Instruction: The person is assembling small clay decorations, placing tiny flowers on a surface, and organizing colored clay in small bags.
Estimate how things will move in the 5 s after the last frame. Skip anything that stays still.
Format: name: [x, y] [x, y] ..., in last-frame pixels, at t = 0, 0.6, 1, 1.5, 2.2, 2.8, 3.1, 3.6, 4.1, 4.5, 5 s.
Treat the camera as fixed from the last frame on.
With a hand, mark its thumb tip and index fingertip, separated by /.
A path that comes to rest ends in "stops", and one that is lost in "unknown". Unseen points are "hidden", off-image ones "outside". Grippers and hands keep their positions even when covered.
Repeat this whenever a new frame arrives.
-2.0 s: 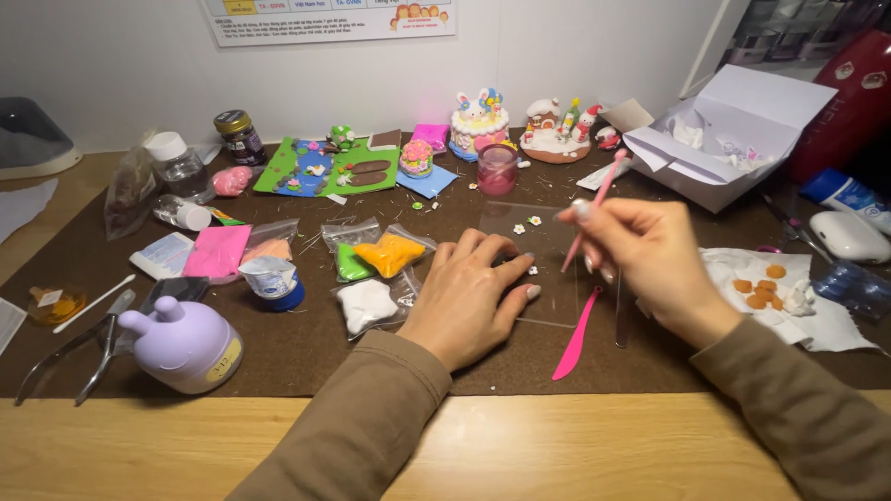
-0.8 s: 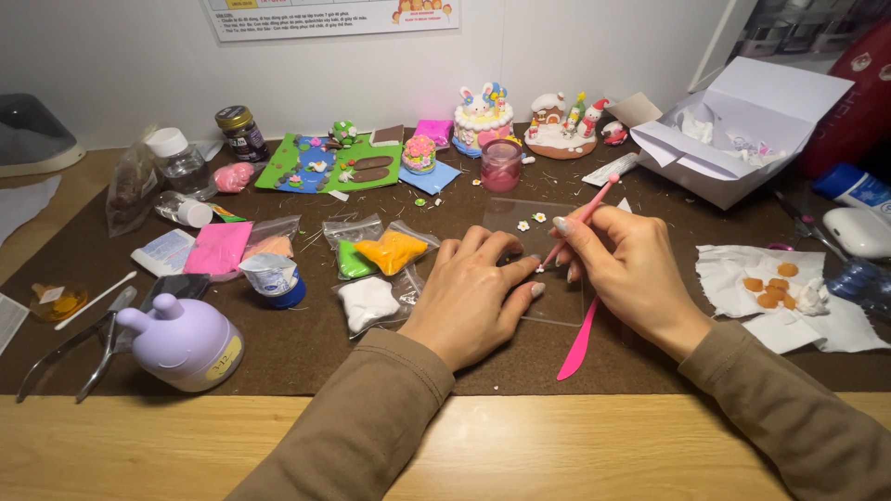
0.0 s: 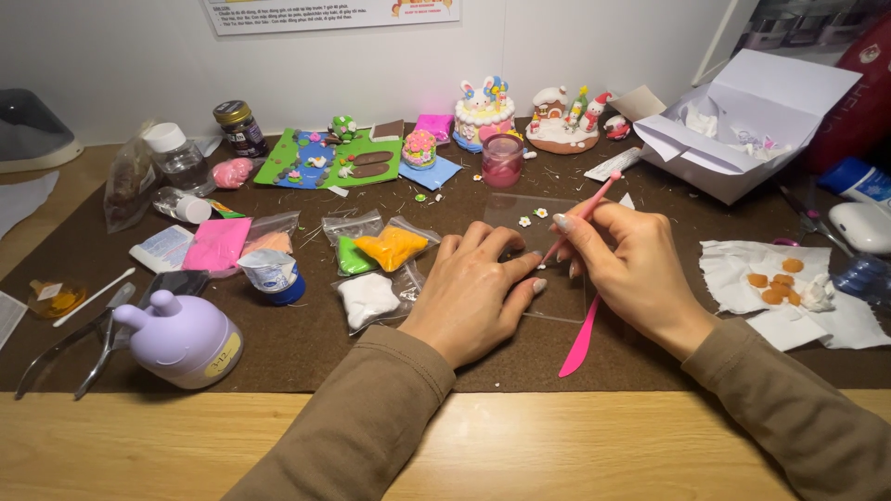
pink ball-tipped sculpting tool: [581, 217] [584, 217] [582, 217] [582, 218] [583, 217] [583, 218] [584, 217] [596, 209] [601, 205] [587, 217] [589, 214]
right hand: [564, 216]/[557, 241] [568, 213]/[560, 241] [564, 213]/[559, 244] [568, 211]/[562, 242] [566, 211]/[561, 243] [566, 211]/[560, 242] [565, 209]/[561, 244] [578, 202]/[571, 235] [586, 194]/[576, 227] [568, 209]/[564, 245] [573, 205]/[564, 238]

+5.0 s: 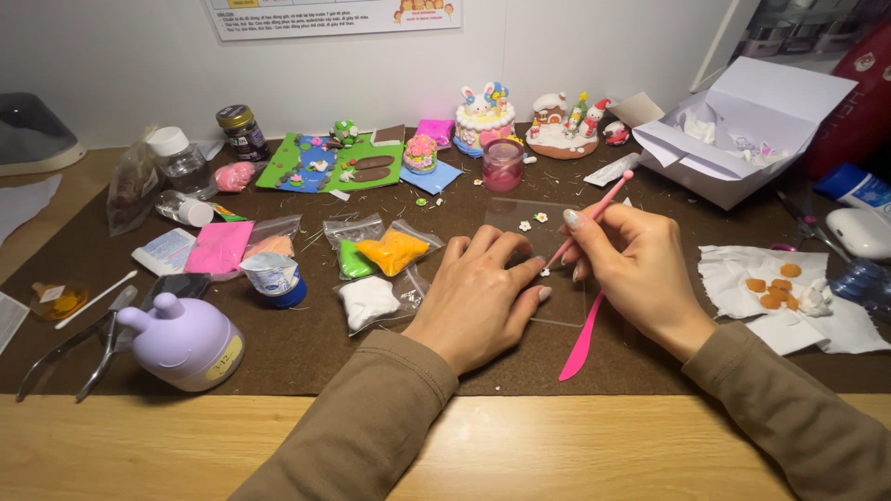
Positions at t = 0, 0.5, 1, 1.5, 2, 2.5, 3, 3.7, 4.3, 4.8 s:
pink ball-tipped sculpting tool: [589, 220] [587, 222] [589, 221] [589, 222] [586, 223] [616, 218] [570, 252] [599, 234] [635, 205] [630, 203]
left hand: [541, 292]/[543, 269] [540, 294]/[543, 271] [541, 295]/[542, 270] [540, 294]/[541, 273] [539, 295]/[542, 275] [546, 289]/[533, 274] [548, 291]/[534, 275] [489, 259]/[502, 247] [501, 233]/[498, 239] [535, 228]/[532, 225]
right hand: [573, 211]/[564, 244] [570, 214]/[563, 246] [572, 215]/[566, 249] [572, 214]/[565, 248] [567, 216]/[563, 249] [599, 210]/[595, 236] [568, 272]/[555, 264] [596, 253]/[569, 237] [622, 211]/[608, 240] [618, 210]/[605, 240]

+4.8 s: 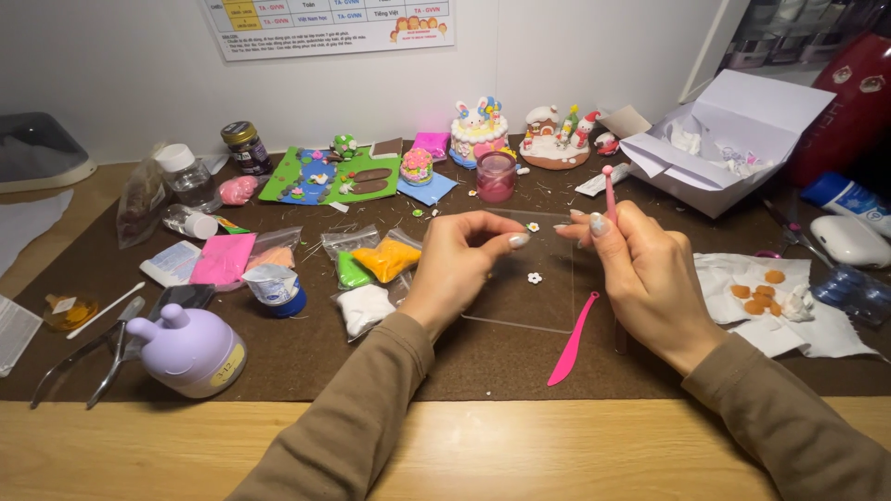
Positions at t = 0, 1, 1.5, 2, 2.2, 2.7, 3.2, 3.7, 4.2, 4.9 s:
pink ball-tipped sculpting tool: [613, 213] [608, 217] [609, 217] [613, 217] [614, 215] [625, 205] [589, 214] [583, 213] [562, 228] [566, 226]
left hand: [524, 237]/[522, 234] [539, 271]/[538, 272] [531, 264]/[541, 259] [533, 294]/[531, 278] [533, 294]/[525, 276] [523, 293]/[526, 267] [525, 292]/[531, 271] stops
right hand: [601, 219]/[591, 248] [593, 221]/[606, 256] [596, 220]/[596, 250] [600, 220]/[610, 254] [599, 218]/[601, 252] [610, 193]/[587, 215] [570, 210]/[583, 149] [559, 212]/[547, 226] [543, 229]/[540, 259] [548, 223]/[543, 253]

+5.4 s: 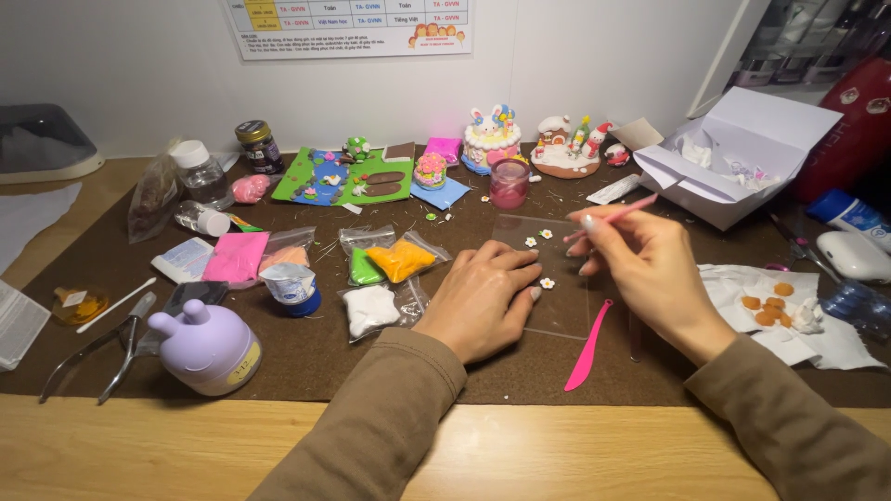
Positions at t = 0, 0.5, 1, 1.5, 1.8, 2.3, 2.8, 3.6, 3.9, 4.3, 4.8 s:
pink ball-tipped sculpting tool: [611, 218] [594, 244] [591, 246] [591, 247] [584, 252] [594, 245] [597, 243] [612, 229] [595, 241] stops
right hand: [584, 219]/[569, 224] [574, 242]/[563, 271] [573, 244]/[568, 280] [568, 246]/[565, 286] [562, 256]/[560, 292] [573, 243]/[570, 282] [577, 241]/[567, 273] [588, 224]/[572, 249] [571, 241]/[559, 262] stops

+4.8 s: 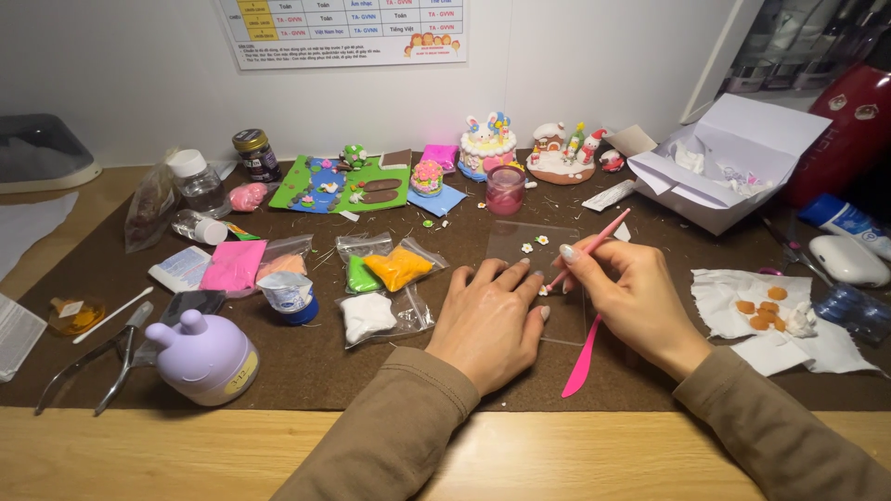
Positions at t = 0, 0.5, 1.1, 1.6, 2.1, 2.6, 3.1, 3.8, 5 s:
pink ball-tipped sculpting tool: [588, 249] [579, 257] [578, 256] [612, 235] [583, 251] [608, 233] [600, 211] [581, 245] [586, 253]
left hand: [540, 311]/[540, 278] [540, 312]/[543, 283] [540, 311]/[539, 282] [538, 311]/[535, 277] [496, 275]/[502, 250] [492, 278]/[493, 272] [494, 284]/[488, 288] [527, 306]/[536, 278] [497, 288]/[494, 285]
right hand: [568, 246]/[558, 269] [558, 256]/[555, 291] [557, 258]/[552, 292] [589, 229]/[573, 249] [562, 249]/[552, 270] [585, 234]/[567, 238] [599, 234]/[586, 206] [561, 246]/[550, 261] [571, 248]/[562, 261]

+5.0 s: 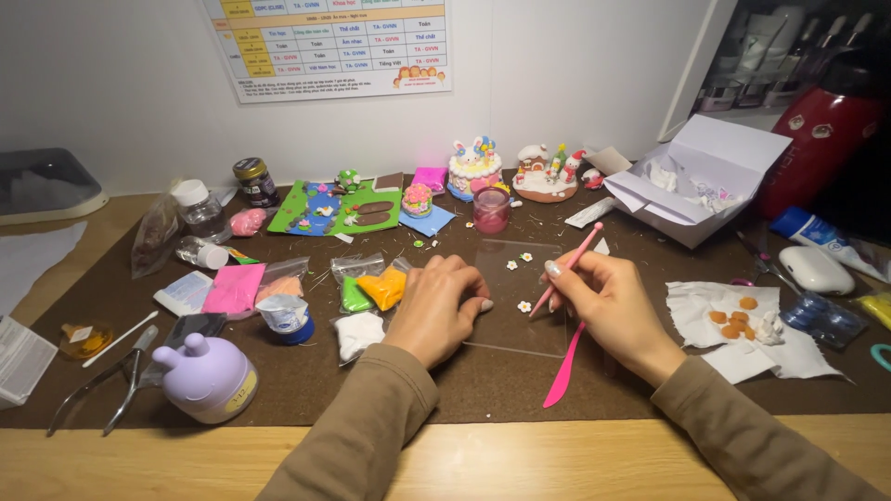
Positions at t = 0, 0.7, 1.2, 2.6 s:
pink ball-tipped sculpting tool: [565, 270] [562, 270] [588, 249] [580, 253]
left hand: [483, 305]/[481, 302] [480, 279]/[479, 265] [489, 268]/[480, 283] [496, 288]/[490, 290]
right hand: [551, 265]/[543, 278] [549, 271]/[541, 278] [571, 249]/[560, 249] [566, 252]/[555, 255]

